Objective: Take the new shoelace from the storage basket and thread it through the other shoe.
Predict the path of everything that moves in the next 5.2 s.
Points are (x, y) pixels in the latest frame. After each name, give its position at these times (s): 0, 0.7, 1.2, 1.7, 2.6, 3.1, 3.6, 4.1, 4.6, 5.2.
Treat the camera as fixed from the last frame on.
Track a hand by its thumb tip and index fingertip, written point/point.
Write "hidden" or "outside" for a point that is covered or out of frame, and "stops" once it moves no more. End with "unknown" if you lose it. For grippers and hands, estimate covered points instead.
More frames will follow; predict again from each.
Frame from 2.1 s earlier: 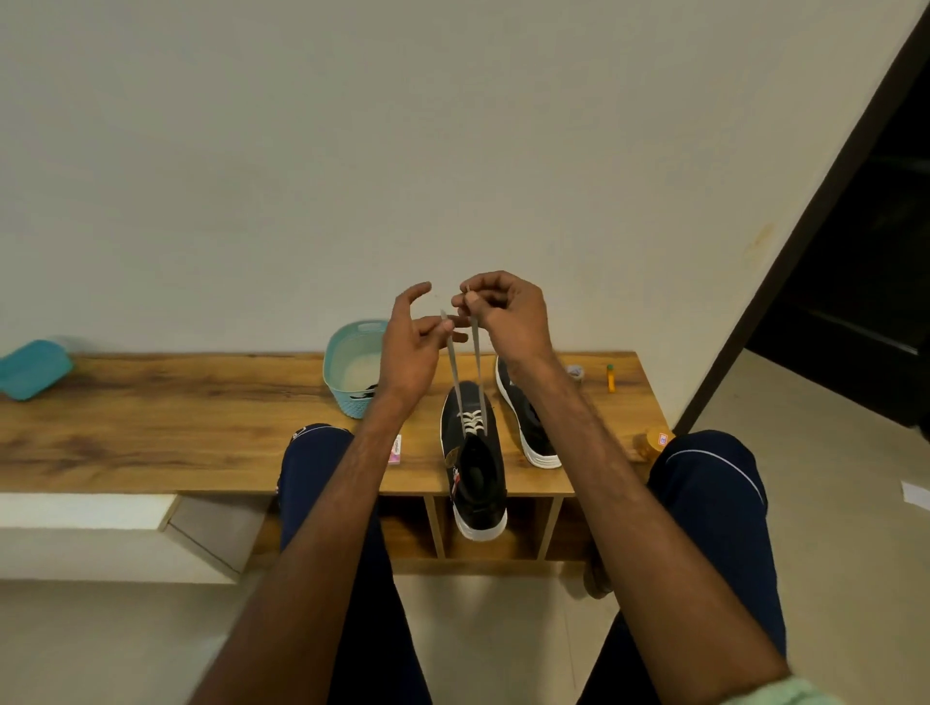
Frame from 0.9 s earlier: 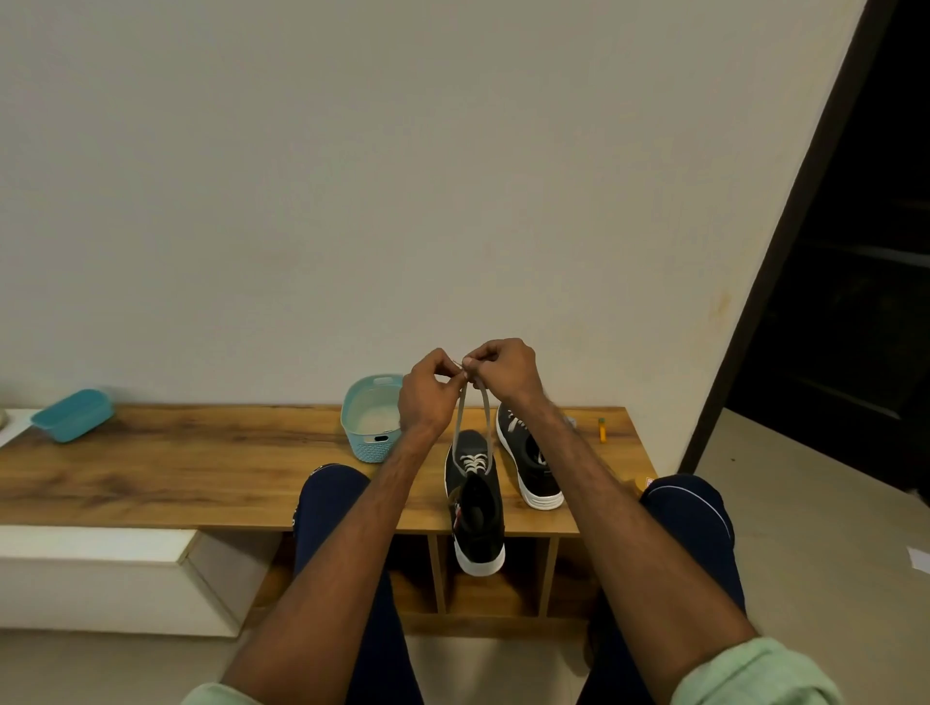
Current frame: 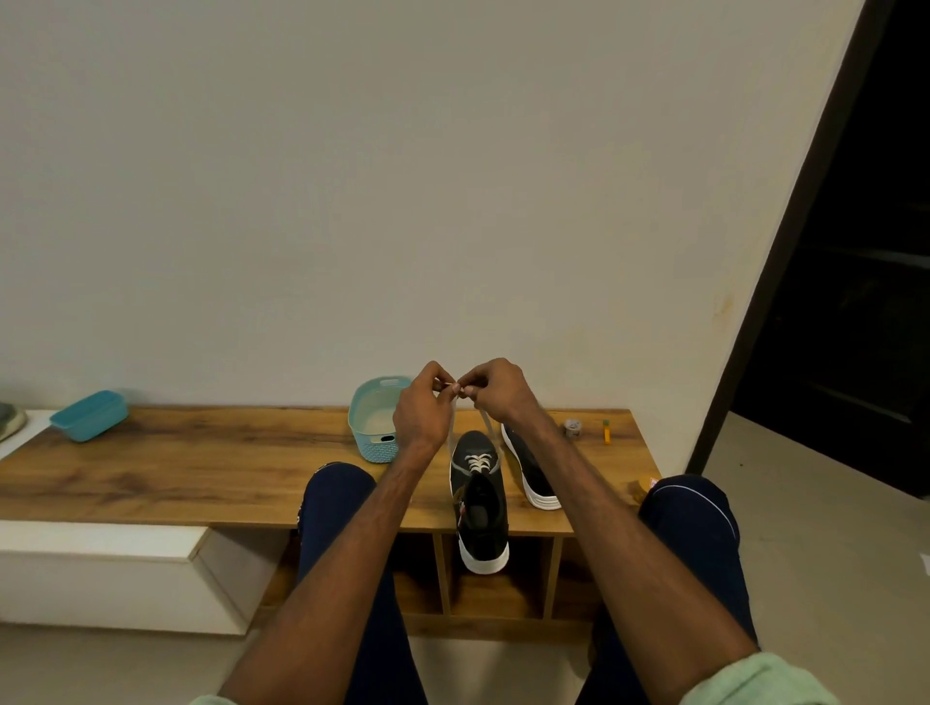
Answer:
white shoelace: (475, 436) (477, 437) (476, 440) (476, 422) (481, 460) (479, 463) (479, 464) (481, 450) (480, 462) (480, 470)
left hand: (458, 382)/(451, 385) (460, 389)/(455, 393) (455, 402)/(454, 404) (422, 393)/(428, 391) (445, 470)/(450, 444) (442, 460)/(446, 461) (450, 470)/(454, 474) (469, 433)/(478, 440) (470, 454)/(464, 455) (460, 469)/(455, 471)
right hand: (466, 392)/(462, 388) (485, 397)/(475, 389) (462, 408)/(459, 389) (518, 382)/(520, 386) (513, 468)/(509, 453) (511, 461)/(515, 466) (514, 464)/(515, 475) (497, 444)/(488, 447) (500, 465)/(507, 464) (501, 473)/(506, 476)

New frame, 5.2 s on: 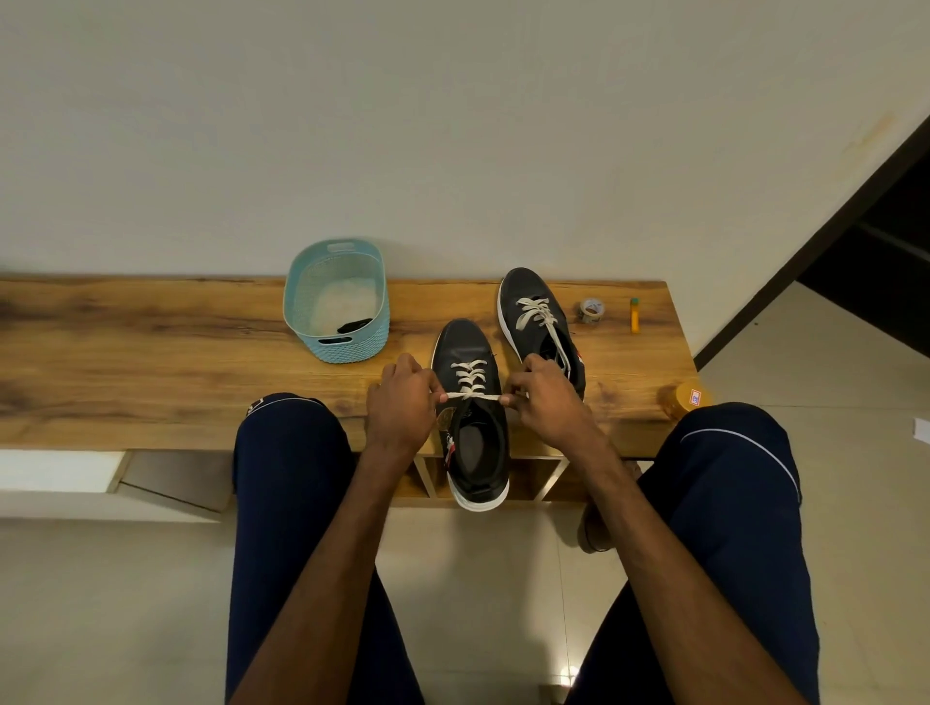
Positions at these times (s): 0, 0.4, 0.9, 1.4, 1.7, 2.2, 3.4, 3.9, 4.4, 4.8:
left hand: (444, 392)/(438, 391) (455, 354)/(470, 374) (459, 364)/(466, 349) (446, 355)/(454, 357) (466, 369)/(467, 358) (477, 382)/(462, 350) (473, 374)/(458, 374) (463, 369)/(451, 376) (434, 375)/(424, 384) (442, 382)/(448, 357)
right hand: (501, 397)/(506, 398) (489, 371)/(477, 374) (494, 374)/(486, 358) (493, 374)/(487, 358) (493, 373)/(487, 355) (483, 380)/(475, 373) (476, 387)/(486, 363) (477, 379)/(480, 377) (527, 401)/(527, 393) (507, 394)/(511, 371)

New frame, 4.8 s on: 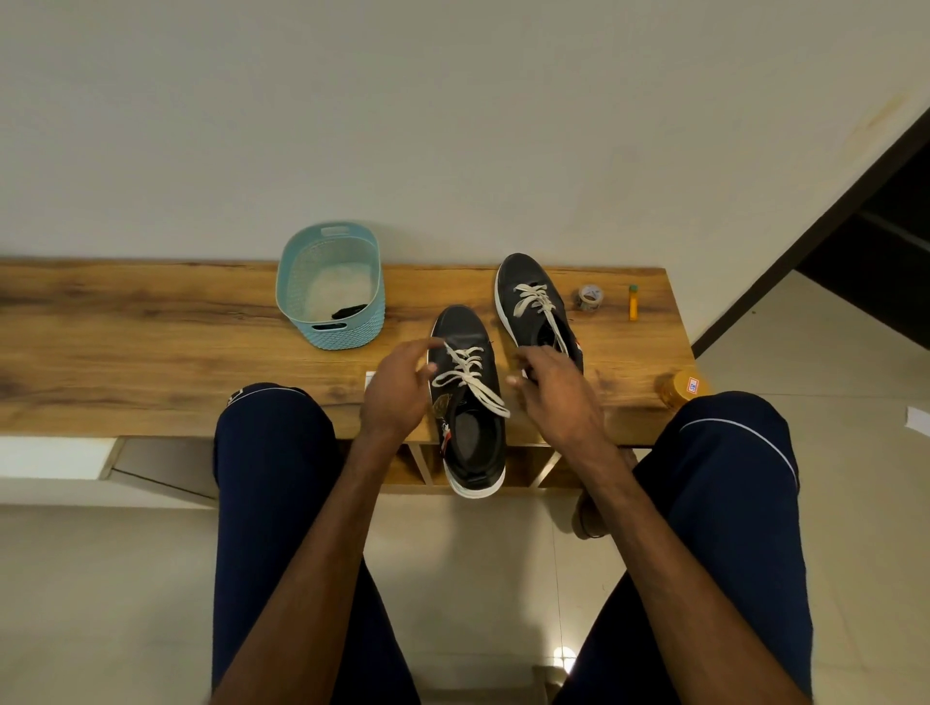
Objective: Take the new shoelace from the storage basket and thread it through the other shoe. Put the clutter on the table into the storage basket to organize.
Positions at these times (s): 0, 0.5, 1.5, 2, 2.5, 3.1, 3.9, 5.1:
black sneaker with white sole: (468, 401) (468, 401) (465, 401) (460, 383) (461, 363) (463, 325) stops
white shoelace: (466, 375) (467, 377) (468, 383) (458, 306) stops
left hand: (438, 370)/(444, 344) (460, 379)/(457, 372) (470, 417)/(427, 391) (455, 395)/(433, 367) (489, 432)/(441, 369) (490, 384)/(442, 326) (481, 384)/(445, 340) (332, 353)/(338, 306)
right hand: (503, 382)/(507, 358) (471, 407)/(475, 402) (476, 424)/(498, 398) (472, 404)/(490, 386) (530, 396)/(551, 365) (515, 387)/(515, 359) (512, 387)/(543, 339) (401, 406)/(400, 360)

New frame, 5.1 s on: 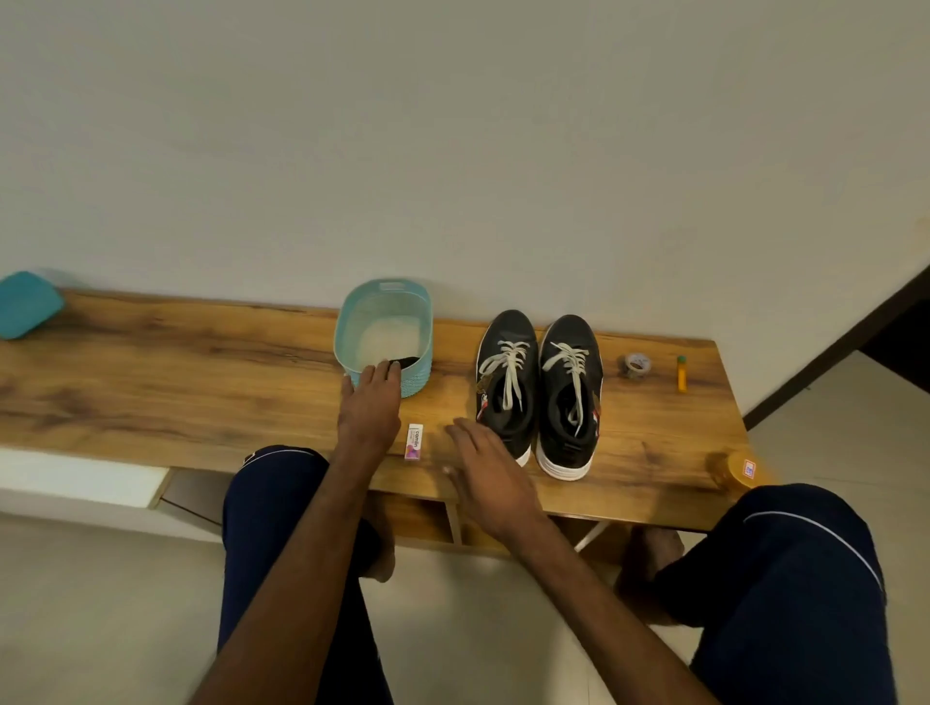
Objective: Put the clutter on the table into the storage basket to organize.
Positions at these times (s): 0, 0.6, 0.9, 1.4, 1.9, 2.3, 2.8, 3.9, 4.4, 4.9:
light blue storage basket: (385, 337) (379, 371) stops
orange-lidded jar: (738, 471) (738, 471) (738, 471) (738, 471) (665, 470) (590, 414) (362, 344) (372, 348) (369, 356) (369, 356)
small clear round container: (636, 365) (636, 365) (636, 365) (636, 365) (636, 365) (636, 365) (636, 365) (636, 365) (586, 333) (528, 296)
pink and white eraser: (414, 442) (429, 442) (439, 445) stops
left hand: (382, 404)/(391, 359) (375, 448)/(388, 393) (431, 439)/(437, 384) (543, 475)/(552, 425) (519, 460)/(523, 411) (452, 413)/(444, 373) (333, 324)/(371, 333) (339, 359)/(339, 322) (421, 355)/(415, 323) (382, 329)/(370, 309)
right hand: (446, 465)/(448, 417) (425, 483)/(419, 441) (426, 501)/(427, 443) (681, 453)/(703, 424) (654, 484)/(668, 442) (558, 420)/(582, 376) (344, 362)/(355, 321) (374, 351)/(375, 325) (623, 360)/(629, 338) (502, 296)/(525, 286)

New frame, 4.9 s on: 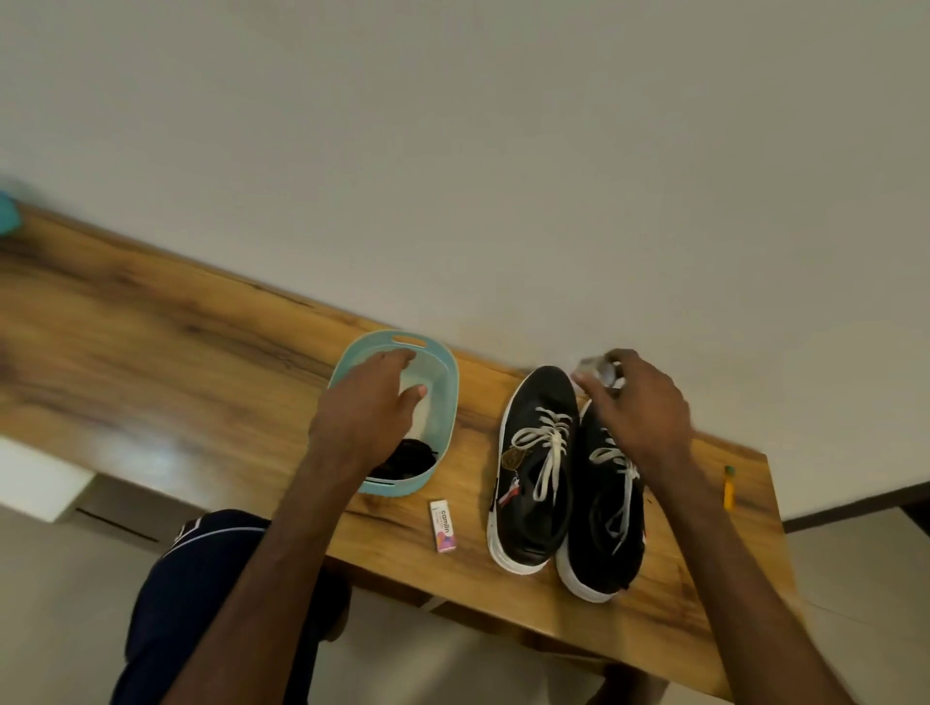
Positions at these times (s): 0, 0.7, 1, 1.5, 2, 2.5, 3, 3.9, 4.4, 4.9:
small clear round container: (600, 374) (405, 383) (413, 391) stops
pink and white eraser: (442, 525) (442, 525) (442, 525) (442, 525) (437, 517) (480, 445) (377, 421) (375, 413) stops
left hand: (416, 376)/(404, 343) (307, 405)/(307, 370) (324, 419)/(316, 389) (323, 408)/(325, 369) (337, 422)/(324, 389) (332, 419)/(325, 378) (330, 427)/(333, 410) (336, 434)/(332, 419) (335, 437)/(332, 418) (367, 394)/(361, 373)
right hand: (571, 368)/(595, 358) (420, 375)/(408, 355) (424, 381)/(419, 372) (426, 383)/(429, 354) (435, 528)/(451, 498) (474, 456)/(488, 437) (397, 421)/(388, 410) (391, 419)/(389, 408) (410, 403)/(413, 395) (432, 375)/(432, 374)

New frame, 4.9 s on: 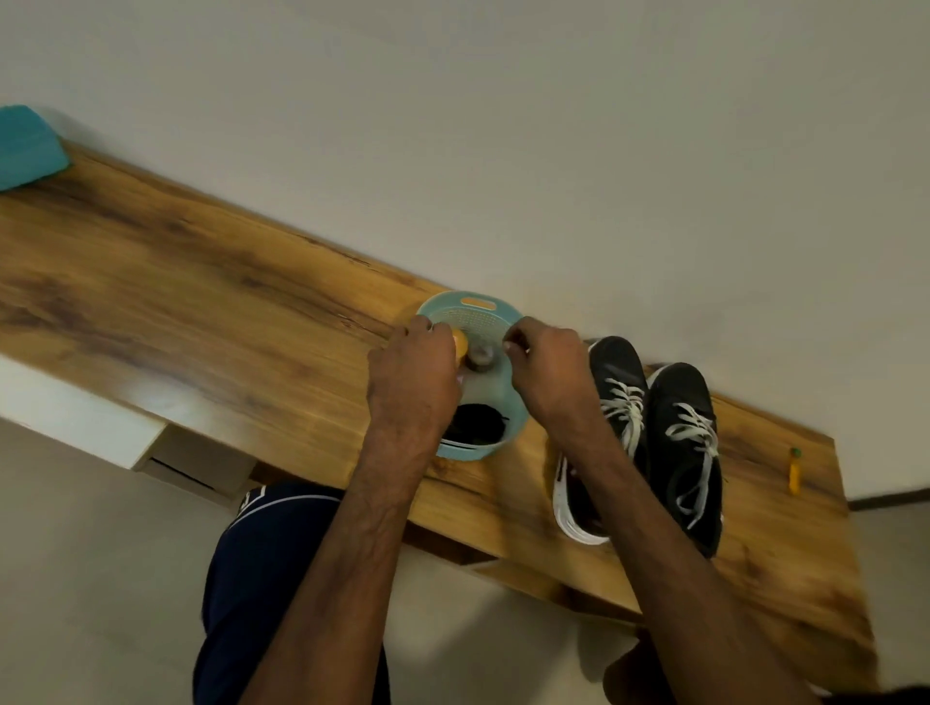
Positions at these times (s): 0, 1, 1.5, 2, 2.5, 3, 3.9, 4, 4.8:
light blue storage basket: (469, 375) (469, 375) (469, 375) (469, 375) (469, 375) (469, 375) (474, 347) (484, 336) (499, 337)
orange cutter with green tip: (793, 470) (769, 469) (611, 322) (436, 391) (433, 396) (437, 391) (471, 361) stops
left hand: (450, 358)/(441, 335) (466, 330)/(475, 312) (434, 318)/(430, 295) (392, 311)/(382, 282) (392, 313)/(377, 278) (404, 319)/(387, 283) (438, 384)/(427, 345) (445, 383)/(435, 339) (621, 511)/(568, 426)
right hand: (511, 341)/(510, 340) (781, 493)/(777, 483) (610, 345)/(612, 326) (461, 394)/(440, 370) (450, 383)/(440, 360) (434, 383)/(440, 366) (452, 422)/(441, 396) (461, 402)/(449, 386) (702, 498)/(743, 482)

